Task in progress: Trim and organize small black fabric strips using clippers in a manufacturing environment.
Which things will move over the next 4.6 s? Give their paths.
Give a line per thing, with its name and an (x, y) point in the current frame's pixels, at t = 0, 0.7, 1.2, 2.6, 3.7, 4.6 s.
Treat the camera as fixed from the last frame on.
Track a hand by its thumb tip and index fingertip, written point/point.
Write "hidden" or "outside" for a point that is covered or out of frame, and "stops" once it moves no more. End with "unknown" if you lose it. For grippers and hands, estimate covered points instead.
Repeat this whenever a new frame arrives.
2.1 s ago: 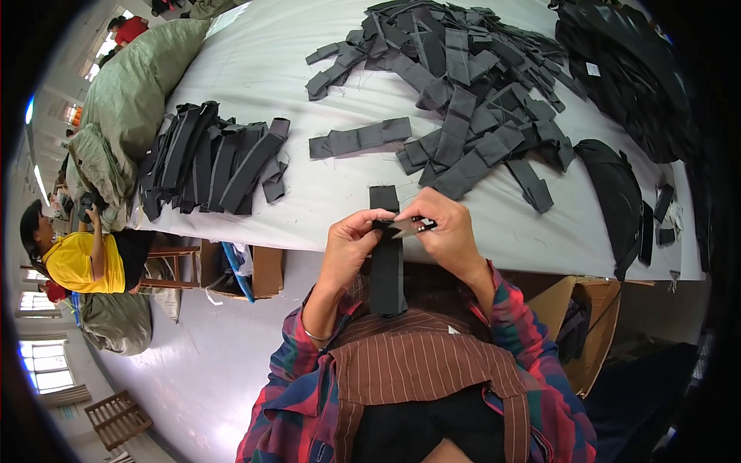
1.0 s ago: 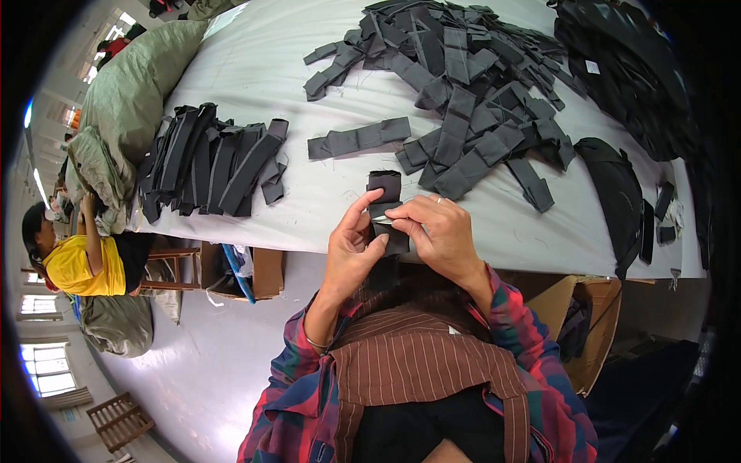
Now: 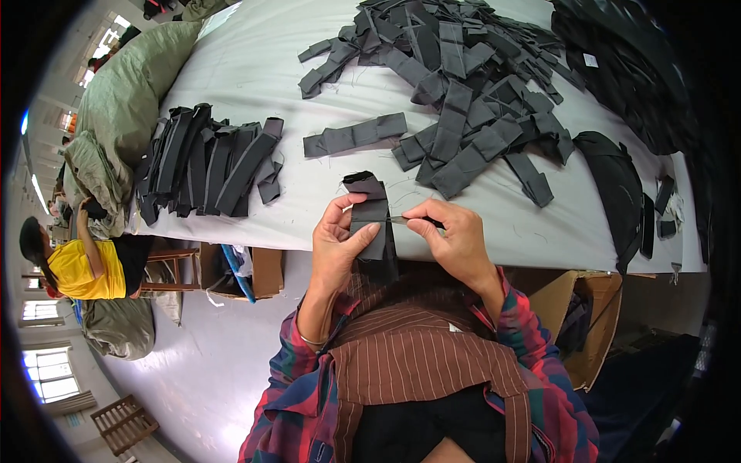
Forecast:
dark gray fabric strip: (374, 226) (376, 227) (391, 210) (379, 224) (389, 215) (365, 196)
thread clippers with yellow-green ribbon: (415, 221) (414, 223) (464, 187) (421, 195) (438, 189) (412, 224)
left hand: (378, 227)/(366, 198) (381, 230)/(368, 201) (393, 241)/(363, 187) (365, 199)/(370, 212) (377, 211)/(377, 204) (380, 230)/(361, 222)
right hand: (412, 221)/(413, 216) (411, 223)/(413, 219) (422, 188)/(429, 181) (419, 204)/(422, 186) (428, 197)/(426, 176) (405, 230)/(411, 220)

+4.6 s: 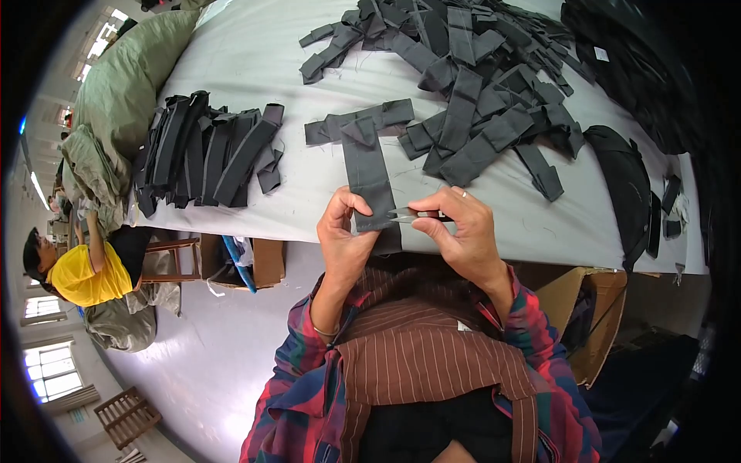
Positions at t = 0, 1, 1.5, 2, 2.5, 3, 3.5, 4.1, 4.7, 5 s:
dark gray fabric strip: (369, 185) (375, 187) (374, 195) (375, 190) (388, 192) (392, 189) (391, 189) (403, 186) (399, 193) (376, 187)
thread clippers with yellow-green ribbon: (419, 215) (408, 222) (406, 238) (419, 218) (419, 200) (413, 200) (418, 197) (404, 219) (439, 209) (478, 222)
left hand: (385, 220)/(365, 212) (389, 224)/(373, 216) (373, 205)/(361, 192) (378, 212)/(371, 193) (387, 217)/(382, 199) (391, 218)/(387, 202) (392, 218)/(389, 205) (402, 232)/(404, 212) (390, 224)/(392, 208) (373, 221)/(371, 206)
right hand: (412, 222)/(418, 211) (401, 228)/(408, 216) (404, 237)/(399, 229) (413, 226)/(408, 211) (414, 204)/(419, 190) (407, 205)/(413, 191) (412, 201)/(421, 187) (410, 212)/(405, 206) (430, 203)/(433, 199) (448, 256)/(437, 243)

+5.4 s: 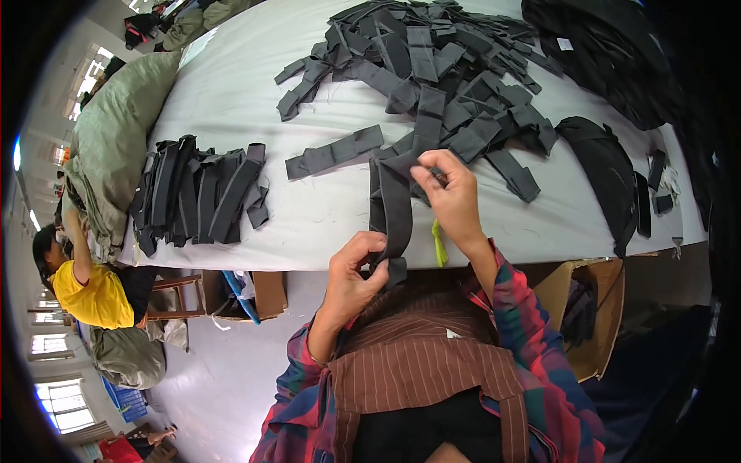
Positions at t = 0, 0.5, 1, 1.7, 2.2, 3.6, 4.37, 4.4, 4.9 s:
dark gray fabric strip: (394, 215) (393, 238) (358, 230) (369, 236) stops
thread clippers with yellow-green ribbon: (438, 177) (440, 176) (419, 196) (412, 238) (405, 237) (401, 240) (396, 234) stops
left hand: (385, 263)/(385, 247) (366, 231)/(374, 216) (369, 221)/(356, 213) (372, 223)/(368, 207) stops
right hand: (413, 171)/(421, 167) (408, 182)/(412, 185) (406, 200)/(412, 181) (412, 242)/(415, 236) (410, 241)/(411, 235) (399, 243)/(403, 239) (397, 238)/(398, 234) stops

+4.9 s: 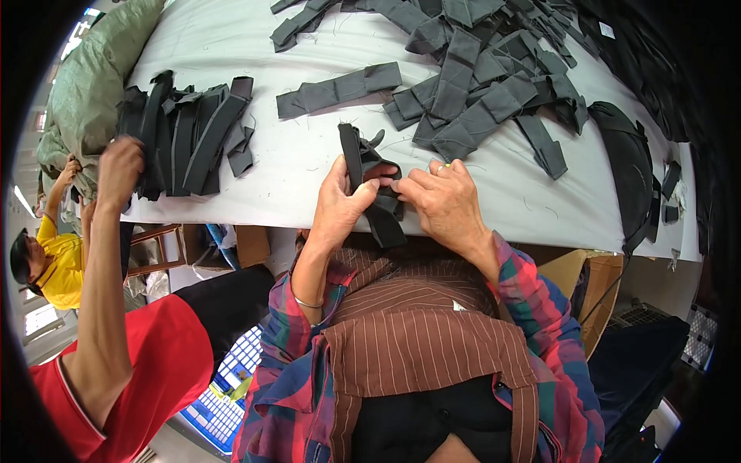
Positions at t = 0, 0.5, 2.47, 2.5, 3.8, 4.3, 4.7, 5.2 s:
dark gray fabric strip: (374, 192) (374, 192) (363, 208) (364, 208) (390, 223) (394, 229) (403, 242) (398, 229)
thread clippers with yellow-green ribbon: (403, 190) (402, 190) (443, 164) (438, 170) (403, 215) (449, 188) (395, 231) (456, 199)
left hand: (377, 180)/(375, 155) (376, 180)/(375, 155) (379, 214)/(364, 186) (380, 213)/(365, 185) (384, 220)/(390, 208) (387, 218)/(393, 217) (396, 233)/(398, 222) (388, 221)/(392, 219)
right hand: (411, 194)/(407, 191) (411, 194)/(405, 190) (416, 166)/(425, 161) (412, 171)/(421, 164) (411, 215)/(400, 196) (434, 194)/(436, 178) (408, 221)/(410, 214) (420, 203)/(429, 186)

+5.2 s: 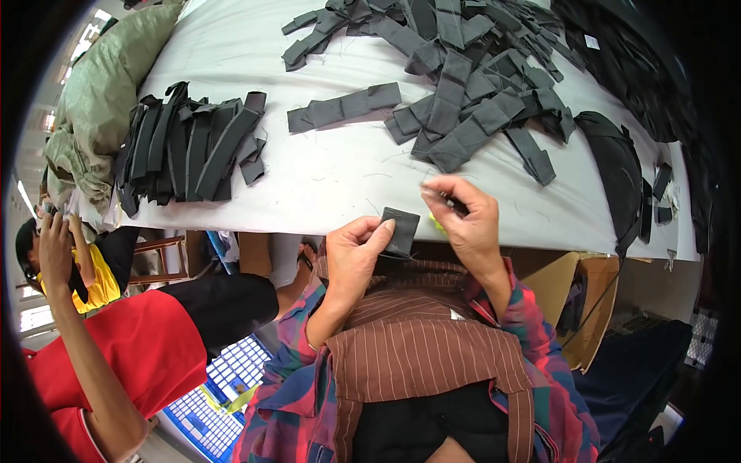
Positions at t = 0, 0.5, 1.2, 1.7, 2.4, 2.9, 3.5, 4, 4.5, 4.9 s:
thread clippers with yellow-green ribbon: (452, 203) (410, 212) (414, 210) (416, 205) (423, 204) (426, 209) (425, 197) (416, 206) (415, 212) (416, 217)
left hand: (389, 227)/(393, 225) (385, 219)/(390, 217) (388, 222)/(393, 219) (387, 220)/(391, 221) (385, 222)/(391, 221) (383, 219)/(388, 217) (377, 215)/(383, 215) (379, 219)/(385, 216) (391, 231)/(397, 228) (390, 232)/(398, 229)
right hand: (419, 207)/(426, 192) (415, 217)/(416, 204) (413, 215)/(414, 207) (420, 208)/(422, 199) (423, 208)/(424, 197) (427, 225)/(397, 206) (429, 206)/(413, 186) (429, 210)/(420, 199) (426, 214)/(418, 203) (425, 219)/(420, 209)

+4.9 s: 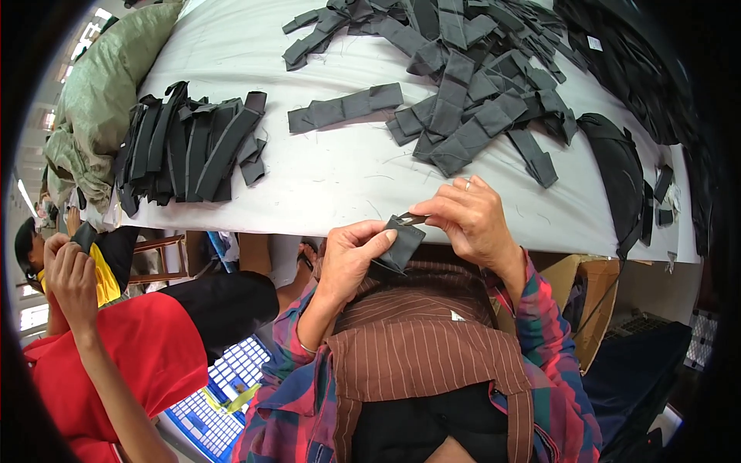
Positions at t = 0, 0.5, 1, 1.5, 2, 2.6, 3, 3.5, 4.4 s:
dark gray fabric strip: (401, 245) (416, 242) (408, 246) (377, 236) (338, 231) (230, 264) (214, 256) (227, 260) (256, 257)
thread clippers with yellow-green ribbon: (417, 219) (427, 214) (427, 200) (392, 182) (296, 168) (203, 195) (192, 200) (193, 203) (235, 172)
left hand: (391, 234)/(399, 231) (405, 235)/(410, 236) (399, 240)/(406, 233) (369, 228)/(375, 216) (326, 222)/(339, 218) (194, 246)/(211, 249) (153, 266)/(162, 269) (156, 269)/(172, 276) (223, 244)/(241, 228)
right hand: (426, 221)/(422, 211) (432, 215)/(425, 210) (428, 208)/(415, 194) (387, 191)/(377, 177) (298, 177)/(282, 165) (217, 198)/(196, 183) (204, 202)/(189, 192) (203, 206)/(189, 195) (234, 183)/(222, 166)

